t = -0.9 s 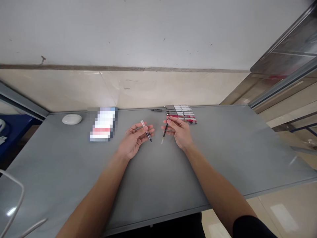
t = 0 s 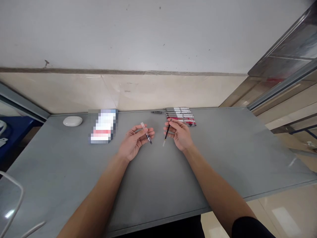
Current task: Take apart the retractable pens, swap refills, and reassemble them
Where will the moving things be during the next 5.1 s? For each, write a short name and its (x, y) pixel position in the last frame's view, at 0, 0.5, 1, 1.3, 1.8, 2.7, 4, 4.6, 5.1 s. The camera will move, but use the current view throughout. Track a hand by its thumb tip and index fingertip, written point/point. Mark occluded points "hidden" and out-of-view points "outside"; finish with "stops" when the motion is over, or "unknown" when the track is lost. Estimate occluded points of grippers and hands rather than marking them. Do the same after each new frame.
black ink refill: (167, 132) (165, 134) (164, 137) (163, 137) (164, 135) (162, 136) (164, 133) stops
right hand: (171, 121)/(169, 121) (168, 123)/(167, 123) (166, 127)/(163, 126) (166, 127)/(162, 126) (166, 125)/(165, 124) (165, 128)/(163, 126) (169, 122)/(166, 121) (168, 124)/(165, 122) (167, 128)/(164, 127)

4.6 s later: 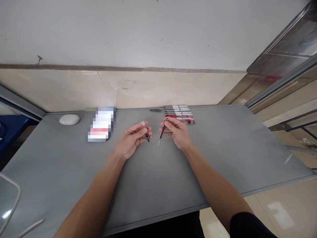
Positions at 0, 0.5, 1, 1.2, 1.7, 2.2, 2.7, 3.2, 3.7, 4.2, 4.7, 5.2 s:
clear pen barrel with black clicker: (146, 132) (146, 132) (145, 131) (146, 132) (145, 131) (144, 131) (147, 133) (150, 129) (159, 131) (160, 130) (157, 130) (155, 131)
black ink refill: (163, 131) (161, 132) (162, 132) (162, 133) (164, 132) (163, 131) (162, 132) (165, 131) (178, 119) (176, 121) (168, 123) (164, 125)
left hand: (147, 130)/(148, 124) (146, 129)/(147, 124) (146, 129)/(147, 124) (148, 131)/(148, 126) (145, 128)/(146, 124) (144, 127)/(145, 124) (148, 129)/(149, 125) (154, 125)/(154, 121) (165, 132)/(168, 131) (167, 133)/(169, 132) (164, 133)/(164, 136) (162, 133)/(163, 138)
right hand: (167, 122)/(164, 120) (166, 126)/(163, 125) (166, 124)/(163, 123) (167, 123)/(163, 121) (168, 121)/(165, 119) (168, 121)/(166, 119) (165, 123)/(162, 122) (168, 121)/(165, 120) (190, 111)/(187, 110) (187, 113)/(184, 112) (175, 117)/(172, 118) (171, 119)/(168, 119)

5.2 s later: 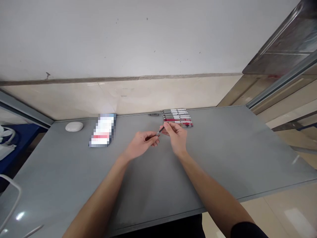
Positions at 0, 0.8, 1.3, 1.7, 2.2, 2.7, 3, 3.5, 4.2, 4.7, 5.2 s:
clear pen barrel with black clicker: (153, 136) (133, 133) (134, 134) (135, 134) (136, 134) (138, 137) (139, 137) (140, 138) (144, 139) stops
black ink refill: (161, 130) (129, 121) (131, 121) (132, 121) (133, 122) (136, 124) (137, 124) (139, 124) (153, 129) (155, 130) (156, 131)
gray pen grip section: (154, 114) (154, 114) (152, 115) (151, 115) (150, 117) (158, 129) (160, 131) (158, 132) (169, 121) (173, 119) (173, 119)
left hand: (159, 138)/(160, 143) (133, 127)/(136, 126) (135, 128)/(137, 127) (136, 129)/(138, 127) (137, 130)/(139, 127) (141, 133)/(142, 130) (141, 133)/(143, 130) (142, 132)/(145, 131) (152, 137)/(153, 138) stops
right hand: (167, 124)/(164, 124) (155, 117)/(151, 115) (154, 115)/(148, 115) (154, 116)/(148, 115) (151, 120)/(144, 116) (159, 128)/(159, 121) (161, 131)/(159, 123) (159, 132)/(157, 125) (171, 121)/(173, 116) (175, 118)/(179, 114) (174, 118)/(178, 114)

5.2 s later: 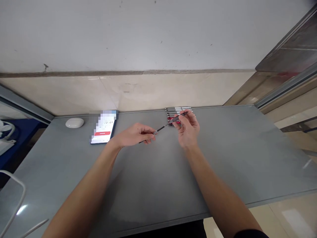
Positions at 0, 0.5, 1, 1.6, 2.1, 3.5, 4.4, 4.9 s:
gray pen grip section: (178, 118) (173, 120) (168, 123) (166, 125) (161, 126) stops
right hand: (180, 116)/(184, 112) (175, 119)/(178, 115) (171, 121)/(174, 118) (170, 120)/(170, 117) (165, 119)/(166, 119) (167, 121)/(169, 120) stops

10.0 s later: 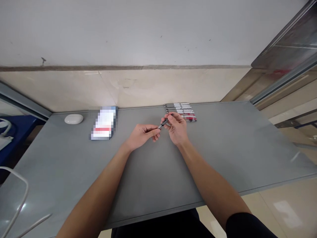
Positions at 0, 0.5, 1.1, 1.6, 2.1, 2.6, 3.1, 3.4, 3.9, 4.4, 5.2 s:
clear pen barrel with black clicker: (154, 130) (156, 133) (154, 131) (155, 135) (154, 129) (155, 134) (154, 129) (155, 132) (154, 129) (155, 129) (151, 117)
gray pen grip section: (165, 122) (167, 122) (166, 123) (165, 125) (165, 121) (165, 123) (165, 122) (166, 124) (166, 123) (166, 122) (135, 111)
left hand: (161, 131)/(160, 135) (161, 132)/(162, 136) (160, 131)/(161, 137) (160, 132)/(161, 139) (160, 129)/(160, 134) (160, 131)/(162, 137) (161, 131)/(162, 133) (161, 132)/(161, 140) (161, 130)/(161, 134) (162, 130)/(162, 132) (150, 116)/(149, 118)
right hand: (169, 116)/(170, 115) (170, 118)/(171, 117) (169, 118)/(170, 116) (168, 120)/(170, 119) (169, 116)/(171, 116) (169, 117)/(170, 117) (169, 116)/(171, 117) (169, 118)/(170, 117) (170, 117)/(172, 118) (170, 116)/(172, 116) (163, 118)/(162, 119)

